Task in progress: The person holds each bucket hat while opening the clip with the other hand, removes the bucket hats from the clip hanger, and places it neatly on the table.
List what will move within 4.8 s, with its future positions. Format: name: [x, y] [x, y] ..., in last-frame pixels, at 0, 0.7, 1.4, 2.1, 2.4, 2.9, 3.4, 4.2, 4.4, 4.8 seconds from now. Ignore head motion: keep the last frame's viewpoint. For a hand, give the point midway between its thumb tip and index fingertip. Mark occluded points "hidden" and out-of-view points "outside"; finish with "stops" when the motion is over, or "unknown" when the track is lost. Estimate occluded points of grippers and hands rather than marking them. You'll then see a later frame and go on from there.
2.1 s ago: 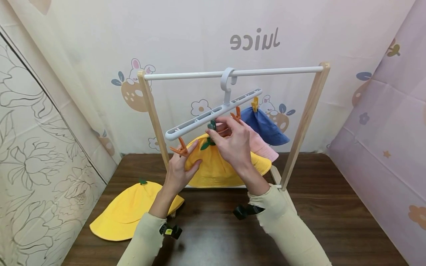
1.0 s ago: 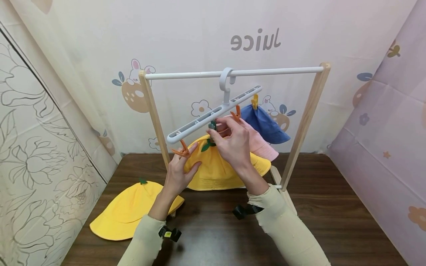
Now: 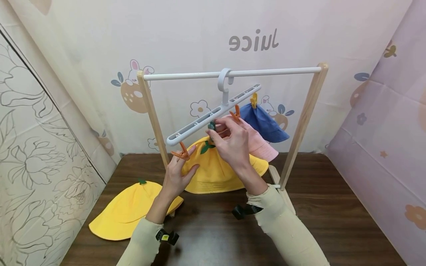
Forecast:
yellow bucket hat: [214, 168] [213, 170] [213, 178] [213, 178] [212, 179] [212, 180] [211, 183] [210, 189] [209, 191] [208, 195]
left hand: [203, 157] [201, 158] [204, 164] [204, 166] [202, 166] [202, 168] [202, 169] [200, 174] [200, 176] [198, 179]

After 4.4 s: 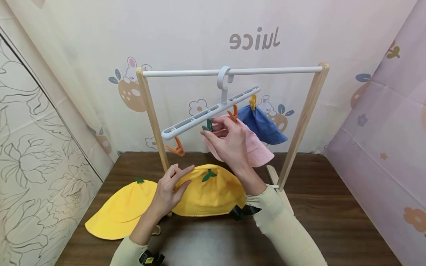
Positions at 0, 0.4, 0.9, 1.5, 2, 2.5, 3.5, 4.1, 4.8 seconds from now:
yellow bucket hat: [208, 191] [206, 196] [203, 199] [201, 201] [199, 200] [197, 204] [192, 199] [190, 199] [193, 204]
left hand: [198, 176] [197, 179] [193, 182] [189, 184] [186, 183] [186, 184] [179, 183] [180, 187] [182, 192]

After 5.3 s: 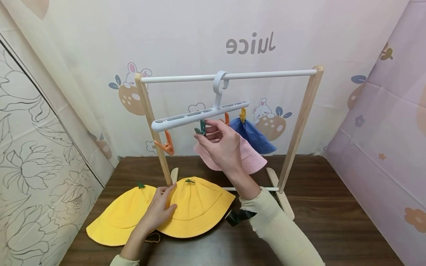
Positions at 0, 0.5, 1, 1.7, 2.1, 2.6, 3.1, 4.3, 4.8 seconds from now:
white clip hanger: [208, 114] [206, 114] [205, 112] [204, 112] [204, 111] [202, 109] stops
left hand: [183, 195] [183, 195] [183, 195] [182, 195] [181, 195] [182, 196] [181, 195] [181, 185] [186, 179]
right hand: [205, 129] [204, 129] [203, 129] [204, 131] [204, 132] [204, 134] [204, 138] [218, 151] [226, 153]

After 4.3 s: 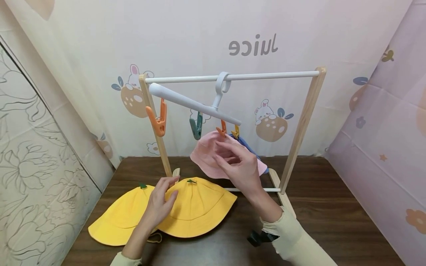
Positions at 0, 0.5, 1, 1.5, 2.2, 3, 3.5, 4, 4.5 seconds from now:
pink bucket hat: [216, 156] [216, 156] [216, 156] [216, 156] [216, 156] [216, 156] [216, 156] [216, 156] [229, 156]
left hand: [184, 185] [188, 179] [193, 175] [196, 168] [200, 161] [202, 154] [203, 151] [204, 149] [205, 147]
right hand: [222, 151] [229, 154] [239, 154] [245, 155] [251, 158] [250, 161] [250, 160] [248, 158] [248, 153]

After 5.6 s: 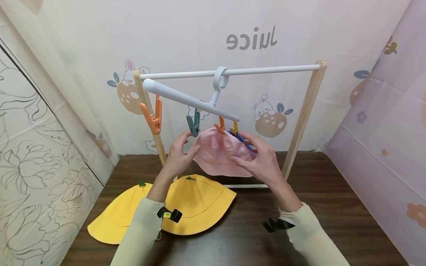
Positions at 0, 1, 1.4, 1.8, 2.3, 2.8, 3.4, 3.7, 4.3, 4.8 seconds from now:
left hand: [205, 140] [207, 136] [207, 135] [209, 134] [211, 133] [214, 131] [217, 126] [218, 125] [223, 125] [225, 125]

